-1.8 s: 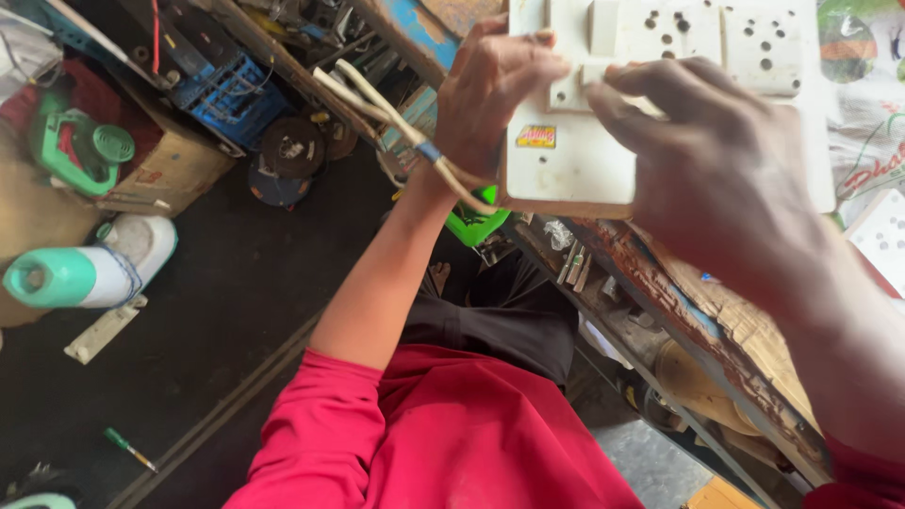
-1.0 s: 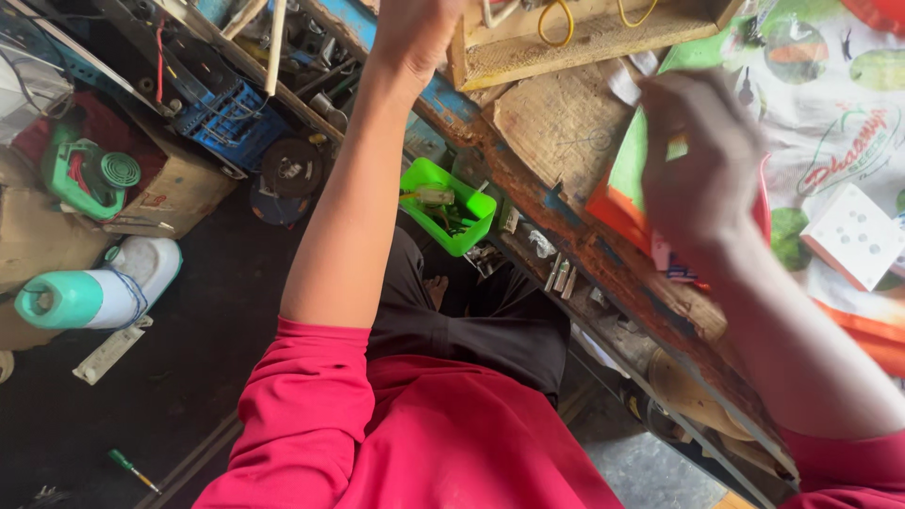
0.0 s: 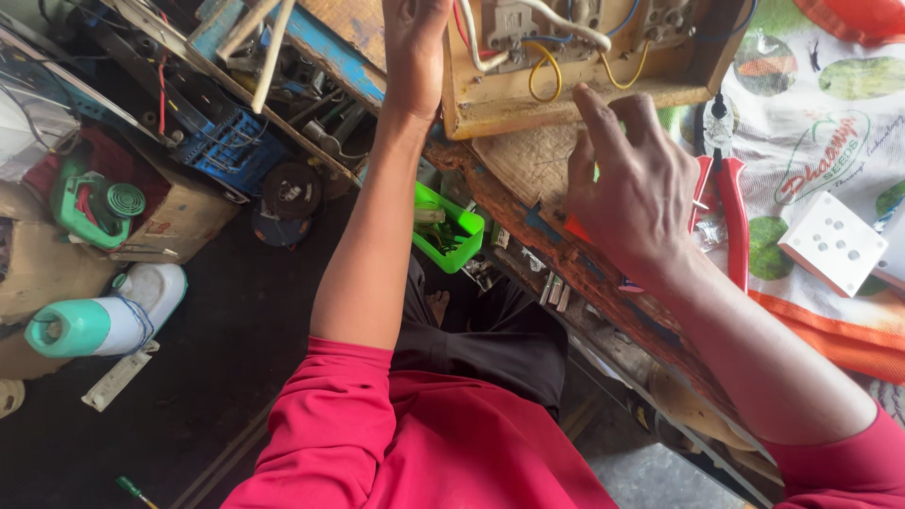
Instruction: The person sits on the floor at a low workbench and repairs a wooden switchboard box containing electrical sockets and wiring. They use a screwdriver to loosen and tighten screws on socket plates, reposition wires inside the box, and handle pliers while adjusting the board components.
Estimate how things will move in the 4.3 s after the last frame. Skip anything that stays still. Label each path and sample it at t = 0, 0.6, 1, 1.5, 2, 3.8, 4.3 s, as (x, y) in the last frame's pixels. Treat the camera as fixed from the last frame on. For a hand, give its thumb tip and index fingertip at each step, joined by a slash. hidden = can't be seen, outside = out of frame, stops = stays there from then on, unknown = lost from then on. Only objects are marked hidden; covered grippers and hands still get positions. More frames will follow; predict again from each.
wooden switchboard box: (594, 57) (588, 67) (590, 72) (590, 73) (588, 73) (578, 70) (577, 71)
yellow tester screwdriver: (643, 188) (635, 178) (635, 180) (635, 181) (634, 183) (597, 161) (590, 163)
cream twin cable with blue tape: (279, 35) (274, 47) (273, 54) (273, 55) (269, 47) (263, 38) (262, 40)
left hand: outside (440, 14)/(446, 8) (441, 22)/(445, 10) (442, 22)/(447, 1) (436, 17)/outside outside (428, 1)/outside
right hand: (585, 138)/(583, 86) (574, 151)/(584, 49) (567, 155)/(584, 56) (568, 156)/(581, 58) (570, 147)/(578, 70) (577, 127)/(627, 45) (565, 144)/(614, 33)

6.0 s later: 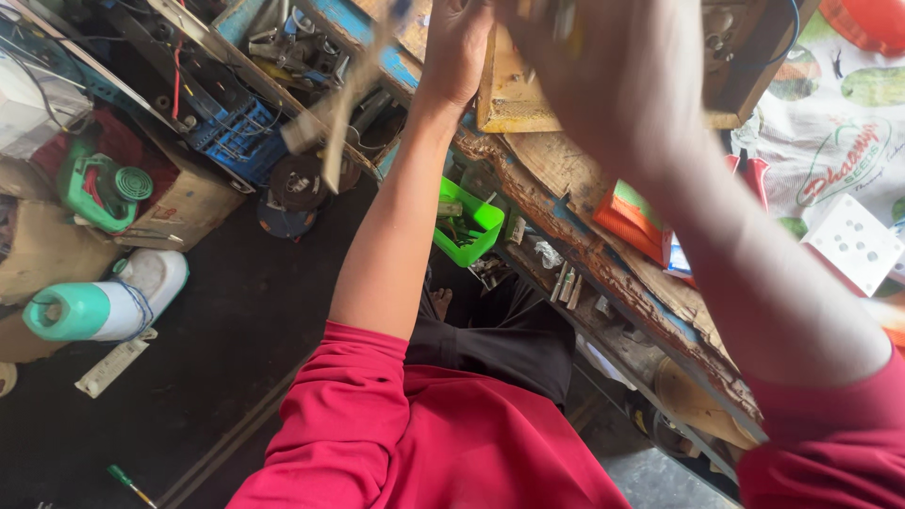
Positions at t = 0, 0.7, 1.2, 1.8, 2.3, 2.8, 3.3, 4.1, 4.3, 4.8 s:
wooden switchboard box: (679, 49) (628, 53) (641, 43) (642, 38) (639, 36) (642, 38) (641, 39) (639, 41) stops
yellow tester screwdriver: hidden (660, 271) (666, 215) (780, 48) (798, 19) (791, 43) (854, 40) (757, 88) (742, 110) (706, 161)

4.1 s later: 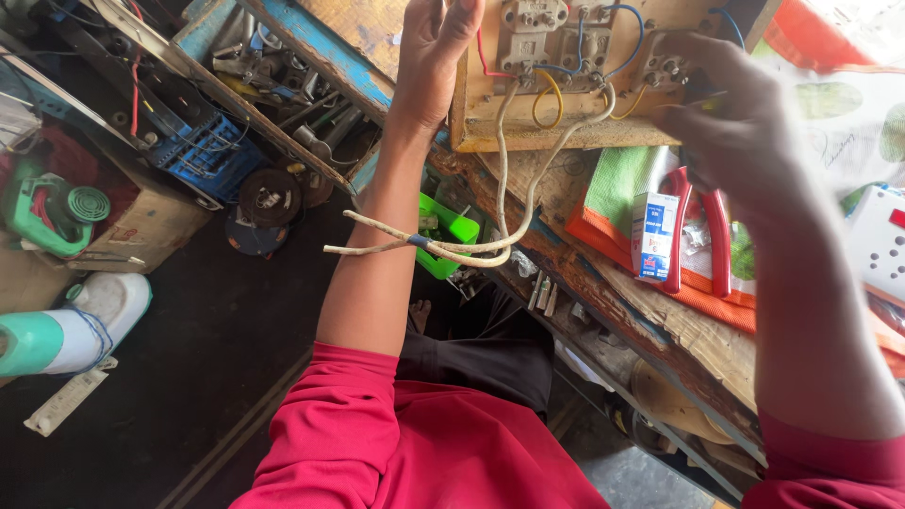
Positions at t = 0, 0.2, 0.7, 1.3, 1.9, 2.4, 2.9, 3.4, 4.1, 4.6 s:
wooden switchboard box: (601, 59) (601, 62) (600, 65) (602, 62) (600, 64) (598, 64) (599, 65) (600, 79) (600, 74) (599, 71)
yellow tester screwdriver: (710, 103) (698, 123) (668, 171) (694, 125) (661, 151) (748, 132) (722, 103) (680, 149) (730, 121) (629, 118)
cream twin cable with blue tape: (491, 253) (489, 254) (487, 255) (487, 253) (487, 255) (488, 254) (485, 259) (486, 282) (489, 274) (495, 265)
red wire: (481, 47) (478, 48) (477, 48) (478, 47) (477, 51) (479, 50) (479, 65) (490, 32) (483, 75) (483, 60)
left hand: (470, 10)/outside (473, 9)/outside (473, 8)/(481, 6) (475, 6)/outside (477, 10)/outside (476, 6)/outside (488, 24)/outside (477, 67)/outside (479, 46)/outside (479, 28)/outside
right hand: (659, 120)/(667, 45) (622, 136)/(658, 33) (617, 144)/(629, 59) (639, 133)/(644, 100) (611, 166)/(629, 106) (709, 124)/(732, 33) (673, 116)/(685, 48) (643, 140)/(662, 21) (751, 100)/(764, 46) (619, 135)/(694, 122)

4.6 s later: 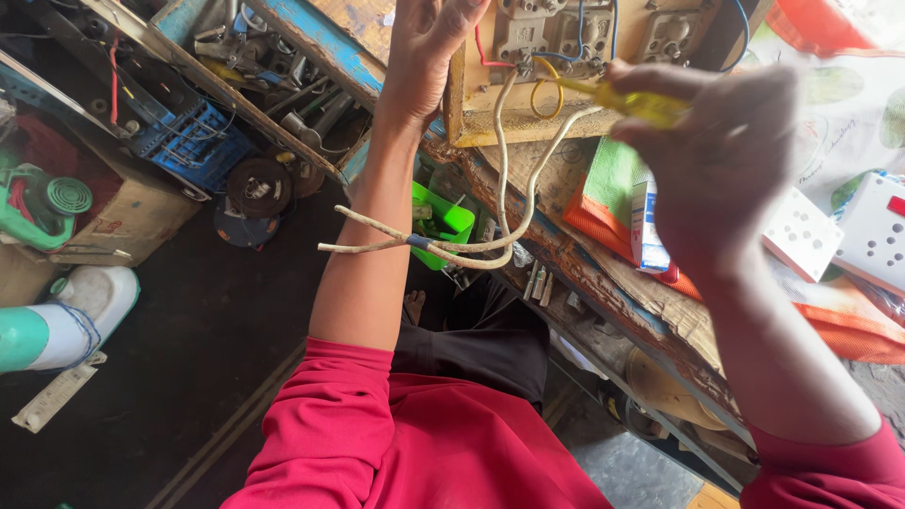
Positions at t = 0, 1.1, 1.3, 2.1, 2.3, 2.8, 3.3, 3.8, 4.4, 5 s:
wooden switchboard box: (597, 54) (606, 54) (609, 53) (613, 49) (614, 48) (618, 52) (624, 31) (601, 7) stops
yellow tester screwdriver: (629, 102) (601, 150) (622, 148) (591, 117) (592, 118) (565, 99) (538, 87) (612, 48) (607, 59) (609, 62)
cream twin cable with blue tape: (491, 254) (498, 261) (503, 261) (507, 259) (507, 259) (511, 258) (528, 248) (551, 179) (535, 203) (525, 203)
red wire: (478, 42) (490, 47) (492, 49) (496, 47) (496, 48) (501, 46) (512, 24) (495, 2) outside outside
left hand: (474, 9)/outside (490, 13)/outside (493, 15)/outside (498, 13)/outside (500, 11)/outside (496, 15)/(504, 6) outside/(501, 3) outside outside outside
right hand: (619, 120)/(697, 106) (580, 148)/(597, 111) (615, 159)/(594, 111) (585, 131)/(599, 99) (581, 130)/(598, 104) (573, 130)/(581, 100) (540, 128)/(527, 106) (633, 66)/(629, 59) (599, 57)/(614, 57) (585, 56)/(606, 54)

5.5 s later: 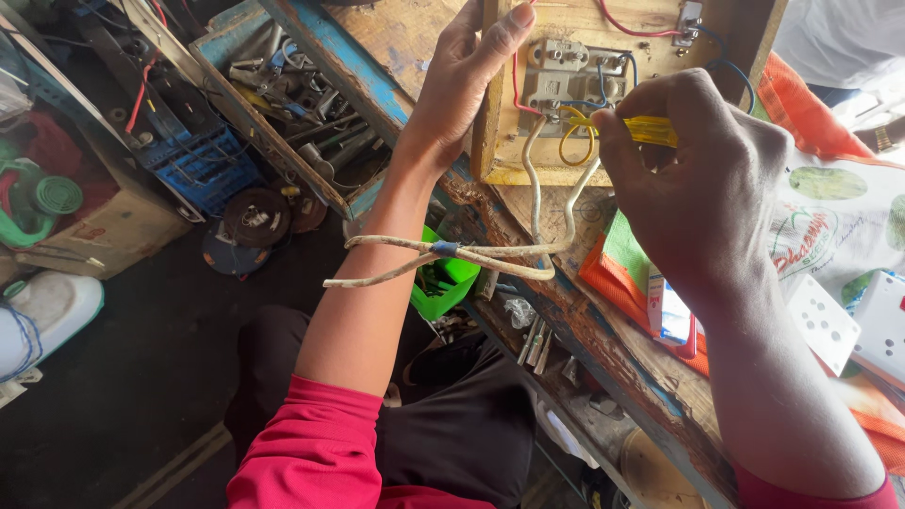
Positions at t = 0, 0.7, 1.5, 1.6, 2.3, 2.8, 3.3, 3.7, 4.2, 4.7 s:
wooden switchboard box: (626, 78) (625, 81) (628, 80) (628, 81) (634, 77) (647, 87) (640, 89) (628, 77) (610, 61) (595, 59)
cream twin cable with blue tape: (532, 260) (532, 256) (526, 265) (523, 266) (519, 285) (478, 304) (465, 299) (468, 291) (470, 290) (465, 277)
red wire: (611, 20) (611, 20) (619, 20) (618, 19) outside (608, 1) (615, 0) outside outside outside
left hand: (519, 26)/outside (516, 28)/outside (521, 31)/outside (517, 31)/outside (524, 47)/outside (529, 72)/(535, 13) (516, 65)/(522, 10) (506, 58)/(513, 7) (463, 338)/(460, 326) (516, 150)/(480, 117)
right hand: (609, 119)/(634, 120) (595, 124)/(620, 123) (603, 124)/(628, 121) (597, 123)/(636, 100) (579, 164)/(567, 149) (500, 219)/(508, 176) (546, 189)/(535, 154) (712, 64)/(765, 33) (750, 53)/(745, 54) (736, 43)/(724, 50)

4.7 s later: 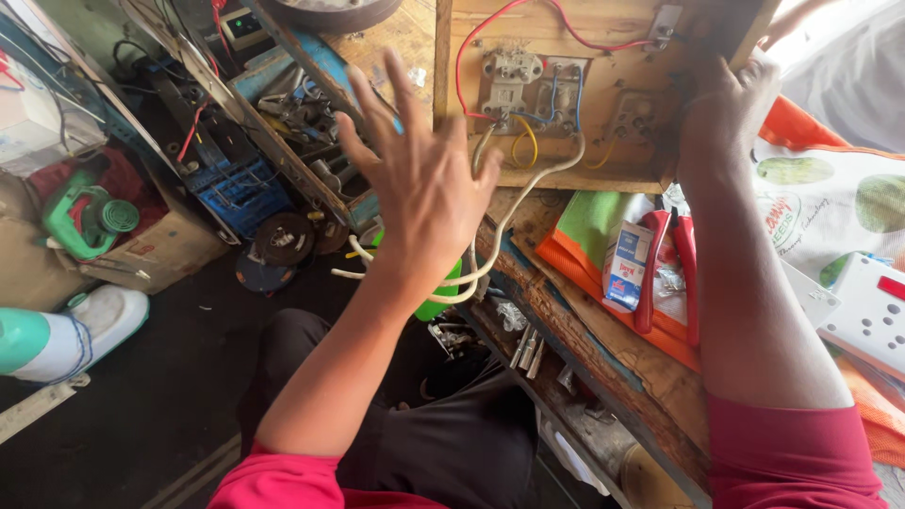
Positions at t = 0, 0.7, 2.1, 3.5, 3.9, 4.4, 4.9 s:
wooden switchboard box: (577, 78) (573, 83) (577, 97) (550, 90) (552, 91) (556, 89) (561, 91)
cream twin cable with blue tape: (464, 286) (465, 282) (474, 283) (490, 296) (466, 281) (468, 291) (486, 286)
red wire: (516, 4) (475, 30) (460, 49) (617, 165) (532, 151) (540, 150) (552, 122)
left hand: (489, 151)/(454, 123) (471, 138)/(458, 133) (466, 122)/(456, 126) (641, 356)/(639, 346) (523, 263)/(443, 160) (465, 96)/(472, 75) (465, 75)/(468, 57)
right hand: (707, 53)/(698, 61) (708, 25)/(681, 50) (720, 54)/(731, 79) (700, 65)/(723, 72) (697, 60)/(714, 76) (695, 50)/(717, 69) unknown

